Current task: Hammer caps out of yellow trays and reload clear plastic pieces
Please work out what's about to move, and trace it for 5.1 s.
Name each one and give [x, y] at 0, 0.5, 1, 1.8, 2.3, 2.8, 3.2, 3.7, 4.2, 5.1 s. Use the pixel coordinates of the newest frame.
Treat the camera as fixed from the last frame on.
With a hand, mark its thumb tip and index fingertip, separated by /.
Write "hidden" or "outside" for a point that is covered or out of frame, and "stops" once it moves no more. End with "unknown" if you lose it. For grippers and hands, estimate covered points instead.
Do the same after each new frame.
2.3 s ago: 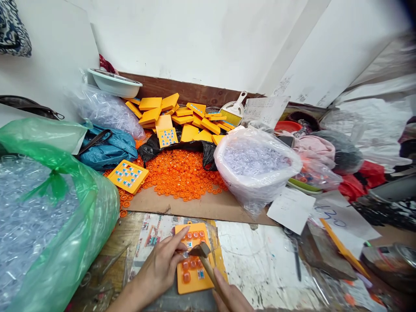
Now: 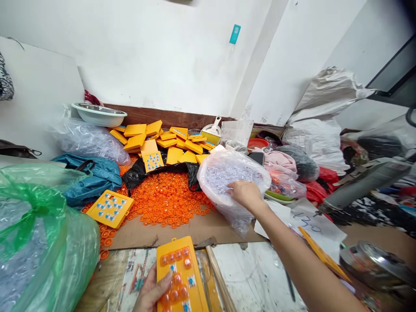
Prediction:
yellow plastic tray with orange caps: [180, 279] [184, 276] [185, 278] [187, 280] [192, 287] [196, 296] [195, 300] [192, 305] [191, 302] [192, 301]
white paper sheet: [276, 217] [276, 217] [276, 217] [276, 217] [276, 217] [276, 217] [276, 217] [276, 217] [272, 214] [265, 207]
left hand: [176, 272]/[165, 253] [182, 265]/[171, 248] [184, 274]/[169, 252] [185, 288]/[164, 264] [186, 294]/[165, 266] [190, 291]/[175, 262] [189, 293]/[174, 265] [190, 295]/[176, 270] [189, 293]/[177, 270] [187, 292]/[180, 271]
right hand: [224, 183]/[226, 179] [203, 238]/[202, 232] [206, 270]/[204, 264] [203, 288]/[208, 277] [205, 290]/[215, 283] [281, 268]/[271, 255] [272, 270]/[259, 252] [259, 253]/[252, 245] unknown

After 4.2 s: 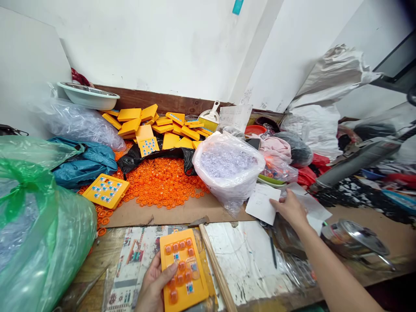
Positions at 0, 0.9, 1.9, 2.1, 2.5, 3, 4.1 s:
yellow plastic tray with orange caps: [183, 270] [184, 269] [183, 274] [181, 275] [183, 274] [184, 276] [167, 255]
white paper sheet: [260, 197] [257, 187] stops
left hand: [181, 262]/[171, 245] [180, 261]/[174, 246] [182, 267]/[180, 245] [181, 269]/[179, 246] [176, 257]/[174, 244] [176, 260]/[172, 248] [177, 281]/[157, 240]

